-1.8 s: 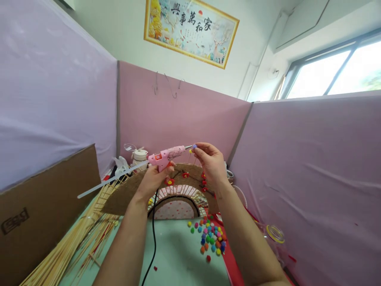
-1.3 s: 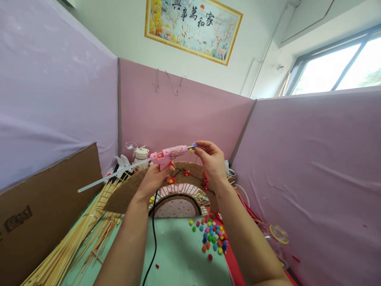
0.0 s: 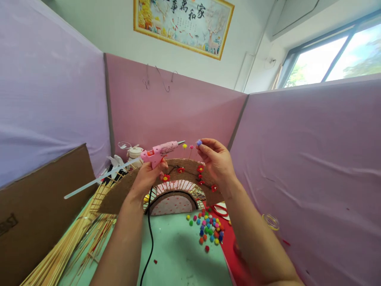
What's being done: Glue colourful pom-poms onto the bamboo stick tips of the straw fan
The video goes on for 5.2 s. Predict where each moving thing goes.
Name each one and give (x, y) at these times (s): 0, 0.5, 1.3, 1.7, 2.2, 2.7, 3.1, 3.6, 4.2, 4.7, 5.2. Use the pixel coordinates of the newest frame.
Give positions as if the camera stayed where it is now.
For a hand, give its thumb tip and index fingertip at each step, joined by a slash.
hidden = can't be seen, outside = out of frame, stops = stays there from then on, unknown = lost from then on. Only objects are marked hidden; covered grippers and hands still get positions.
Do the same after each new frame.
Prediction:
light purple pom-pom: (199, 143) (224, 154) (218, 158) (217, 158) (216, 157) (215, 157) (216, 158) (216, 159) stops
right hand: (200, 144)/(203, 141) (223, 155)/(224, 152) (217, 161)/(218, 157) (218, 161)/(217, 158) (217, 160)/(215, 159) (217, 159)/(213, 160) (216, 160)/(213, 157) (216, 160)/(214, 158) (215, 159)/(215, 161) (215, 161)/(215, 160) (221, 156)/(222, 156)

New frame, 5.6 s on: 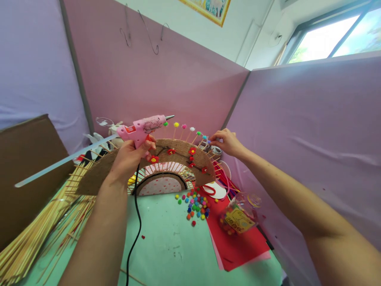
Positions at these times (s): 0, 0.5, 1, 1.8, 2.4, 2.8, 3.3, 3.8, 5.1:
yellow pom-pom: hidden hidden hidden hidden (206, 184) (196, 133) (188, 128) (191, 132) (180, 123)
right hand: (209, 142)/(209, 143) (215, 141)/(215, 140) (205, 211)/(203, 213) (206, 216)/(203, 217) (206, 186)/(204, 182) (193, 134)/(198, 132) (187, 130)/(193, 125) (192, 131)/(192, 128) (178, 124)/(181, 121)

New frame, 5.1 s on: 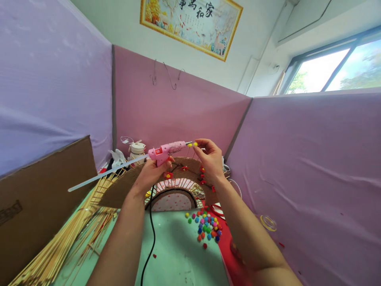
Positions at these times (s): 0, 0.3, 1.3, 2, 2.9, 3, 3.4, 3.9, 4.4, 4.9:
yellow pom-pom: (195, 144) (196, 146) (193, 144) (194, 143) (218, 145) (229, 148) (229, 161) (226, 166) stops
right hand: (194, 145)/(195, 142) (194, 146)/(195, 143) (191, 145)/(192, 141) (192, 145)/(192, 140) (217, 147)/(219, 144) (226, 150)/(228, 148) (229, 162)/(226, 161) (227, 166)/(224, 165) stops

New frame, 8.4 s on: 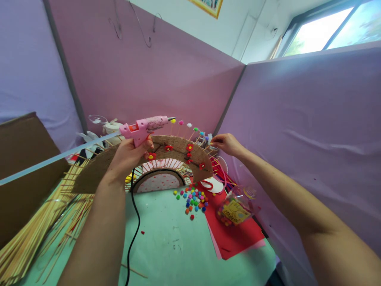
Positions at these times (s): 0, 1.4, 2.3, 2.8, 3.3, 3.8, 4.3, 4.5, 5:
dark blue pom-pom: hidden hidden hidden (203, 210) (204, 160) (178, 121) (174, 119) stops
left hand: (158, 142)/(151, 144) (155, 137)/(153, 138) (154, 137)/(153, 138) (153, 137)/(152, 137) (152, 139)/(151, 139) stops
right hand: (212, 144)/(211, 145) (215, 199)/(209, 197) (209, 205)/(205, 205) (206, 213)/(200, 211) (203, 163)/(202, 158) (176, 123)/(178, 119) (173, 122)/(174, 118) stops

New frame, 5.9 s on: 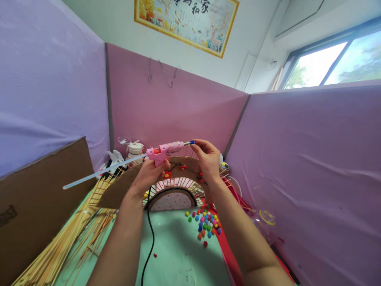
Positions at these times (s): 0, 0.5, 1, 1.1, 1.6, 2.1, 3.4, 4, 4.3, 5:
dark blue pom-pom: (192, 142) (207, 146) (234, 164) (231, 164) (228, 167) stops
left hand: (171, 161)/(168, 168) (173, 161)/(168, 164) (171, 159)/(169, 159) (171, 159)/(168, 159) (169, 161)/(168, 160) (170, 161)/(169, 159) (172, 159)/(171, 160) stops
right hand: (192, 144)/(192, 141) (209, 147)/(209, 145) (233, 164)/(234, 162) (231, 165)/(231, 164) (228, 168)/(227, 166) (228, 168)/(226, 166) (227, 168)/(225, 168) (227, 168)/(225, 170) (227, 170)/(225, 170) (233, 169)/(232, 162)

